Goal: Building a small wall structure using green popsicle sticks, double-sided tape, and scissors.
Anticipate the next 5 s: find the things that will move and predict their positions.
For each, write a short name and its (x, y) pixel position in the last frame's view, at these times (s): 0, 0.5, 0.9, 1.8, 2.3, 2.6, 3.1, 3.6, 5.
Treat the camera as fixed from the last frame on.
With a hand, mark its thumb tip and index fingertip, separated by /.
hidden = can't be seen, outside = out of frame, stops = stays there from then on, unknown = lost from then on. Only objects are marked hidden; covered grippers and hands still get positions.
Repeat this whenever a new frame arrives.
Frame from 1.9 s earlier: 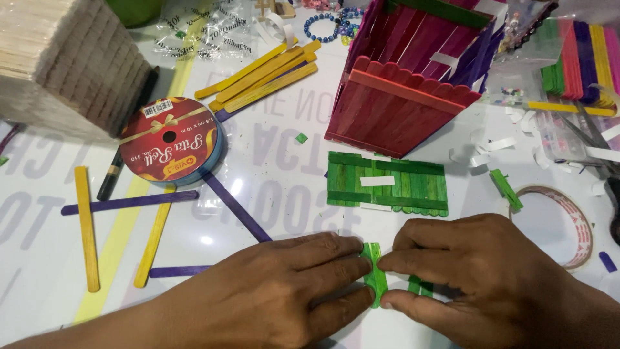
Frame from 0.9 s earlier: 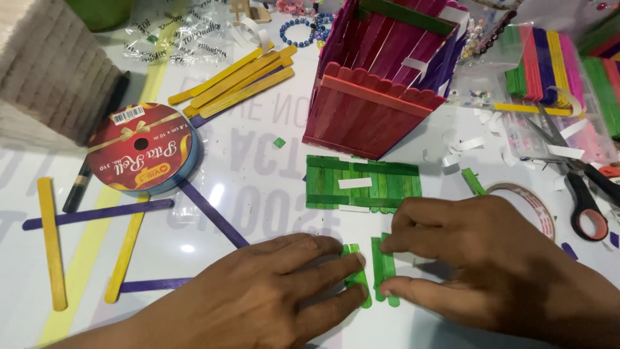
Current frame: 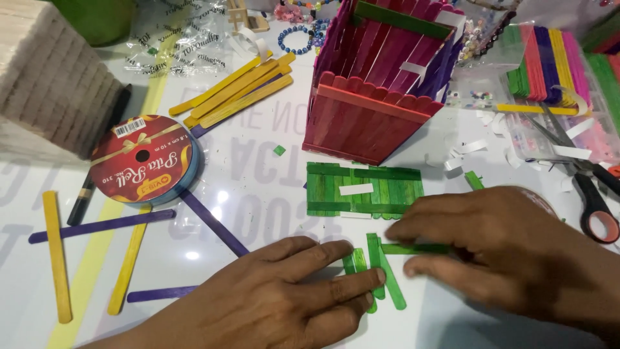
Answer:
green popsicle stick: (376, 266) (371, 266) (370, 269) (375, 280) stops
green popsicle stick: (390, 277) (389, 274) (380, 270) (384, 281) stops
left hand: (347, 323)/(345, 316) (352, 318)/(352, 312) (351, 316)/(350, 313) (340, 317)/(371, 294) (332, 327)/(369, 309) (336, 328)/(368, 311) (335, 334)/(368, 312) (334, 333)/(365, 313) (334, 325)/(372, 301)
right hand: (409, 270)/(387, 239) (394, 290)/(385, 266) (384, 273)/(368, 262) (381, 285)/(369, 277) (381, 283)/(370, 278) (381, 278)/(375, 279) (381, 276)/(371, 278) (384, 276)/(370, 276) (393, 288)/(375, 252)

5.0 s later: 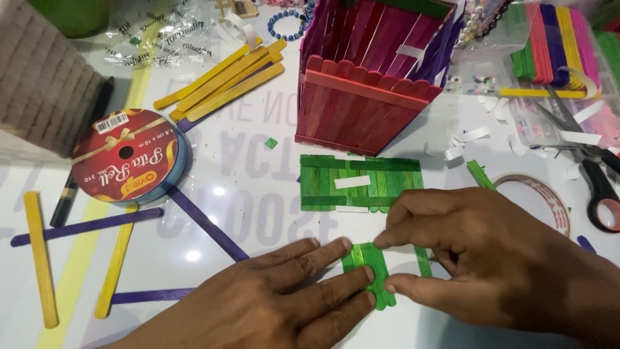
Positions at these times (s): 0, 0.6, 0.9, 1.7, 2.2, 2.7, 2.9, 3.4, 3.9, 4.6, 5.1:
green popsicle stick: (423, 262) (423, 262) (423, 262) (395, 275) (394, 274) (395, 276) (397, 278) (399, 279) (404, 285) (410, 281) (399, 280)
left hand: (330, 325)/(370, 299) (349, 322)/(362, 313) (340, 329)/(374, 307) (346, 315)/(384, 299) (344, 318)/(384, 300) (343, 326)/(382, 298) (342, 337)/(385, 301) outside/(388, 307) (347, 333)/(388, 301) (339, 335)/(387, 300) (343, 328)/(391, 299)
right hand: (393, 285)/(374, 247) (393, 282)/(374, 248) (442, 259)/(428, 243) (404, 279)/(399, 274) (402, 276)/(396, 269) (401, 273)/(398, 275) (402, 279)/(395, 276) (407, 271)/(401, 277) (406, 270)/(377, 266) (410, 280)/(395, 277) (403, 275)/(388, 287)

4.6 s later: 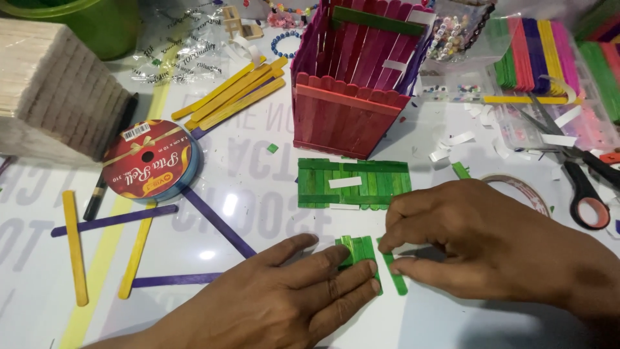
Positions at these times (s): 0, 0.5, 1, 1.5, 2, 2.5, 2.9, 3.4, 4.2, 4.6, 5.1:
green popsicle stick: (373, 266) (375, 264) (376, 266) (376, 264) (376, 262) (376, 262) (374, 259) (374, 249) stops
left hand: (330, 314)/(373, 284) (333, 308)/(376, 282) (333, 309)/(375, 283) (334, 302)/(357, 288) (329, 299)/(348, 284) (328, 293)/(354, 280) (332, 300)/(353, 288) (333, 293)/(359, 285) (335, 291)/(360, 282) (337, 290)/(358, 281) (341, 293)/(363, 280)
right hand: (393, 265)/(381, 264) (385, 260)/(374, 272) (378, 244)/(361, 245) (373, 245)/(357, 238) (366, 255)/(354, 257) (367, 258)/(354, 255) (386, 249)/(372, 247) (371, 265)/(359, 260) (371, 264)/(358, 262) (371, 262)/(358, 263) (383, 246)/(367, 241)

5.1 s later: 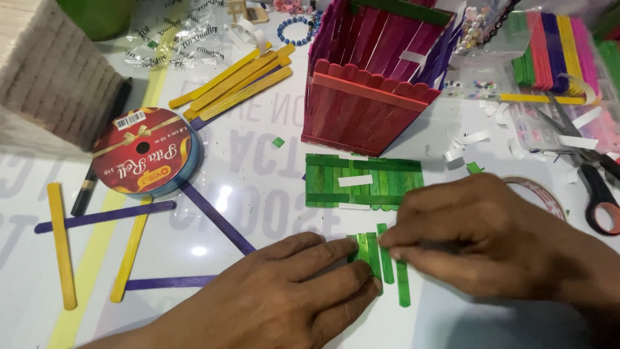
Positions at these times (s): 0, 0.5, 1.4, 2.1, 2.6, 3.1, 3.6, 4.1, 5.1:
green popsicle stick: (386, 254) (385, 262) (387, 264) stops
green popsicle stick: (402, 276) (398, 283) (398, 272) (396, 271) (396, 262) (402, 265) stops
left hand: (352, 302)/(376, 289) (347, 308)/(377, 286) (350, 308)/(389, 285) (351, 307)/(391, 284) (352, 308)/(391, 284) (350, 304)/(388, 285) (351, 299)/(386, 282) (349, 301)/(384, 281) (351, 301)/(371, 287)
right hand: (397, 252)/(380, 247) (392, 258)/(396, 265) (395, 241)/(395, 241) (399, 253)/(397, 250) (398, 246)/(392, 240) (394, 235)/(388, 229) (379, 240)/(365, 236) (371, 243)/(361, 235) (378, 240)/(358, 231)

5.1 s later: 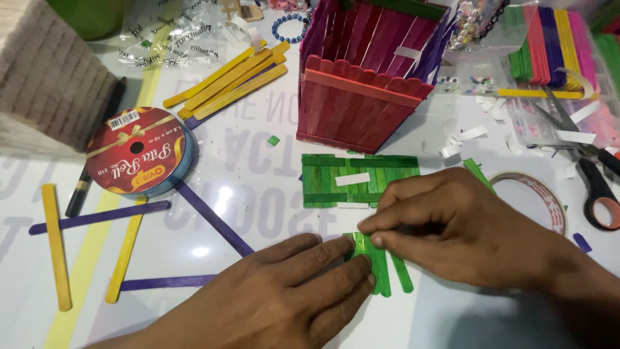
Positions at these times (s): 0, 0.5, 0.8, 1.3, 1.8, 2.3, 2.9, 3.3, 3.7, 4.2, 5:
left hand: (346, 299)/(367, 285) (348, 300)/(366, 285) (348, 299)/(370, 283) (343, 297)/(371, 284) (344, 298)/(375, 286) (344, 300)/(385, 284) (345, 301)/(385, 287) (347, 296)/(388, 286) (350, 295)/(388, 285) (352, 304)/(391, 290) (358, 295)/(404, 289)
right hand: (374, 238)/(354, 229) (374, 243)/(363, 237) (375, 242)/(361, 238) (370, 243)/(366, 243) (391, 267)/(378, 238) (383, 265)/(384, 248) (392, 253)/(390, 248) (393, 254)/(390, 249) (393, 253)/(389, 250) (391, 253)/(388, 250) (398, 245)/(394, 246)

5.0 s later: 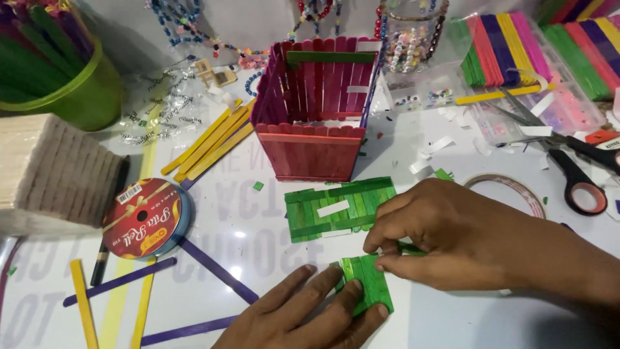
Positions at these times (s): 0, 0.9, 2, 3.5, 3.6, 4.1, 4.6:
longer green popsicle stick: (414, 250) hidden (398, 249) (413, 253) stops
left hand: (349, 315)/(385, 305) (342, 317)/(377, 306) (336, 313)/(313, 251) (345, 319)/(326, 260) (345, 318)/(324, 260) (325, 314)/(297, 235) (317, 295)/(297, 240)
right hand: (379, 262)/(377, 263) (356, 251)/(345, 245) (375, 264)/(370, 256) (386, 235)/(383, 230) (395, 224)/(390, 214) (474, 168)/(459, 164) (455, 201)/(471, 192)

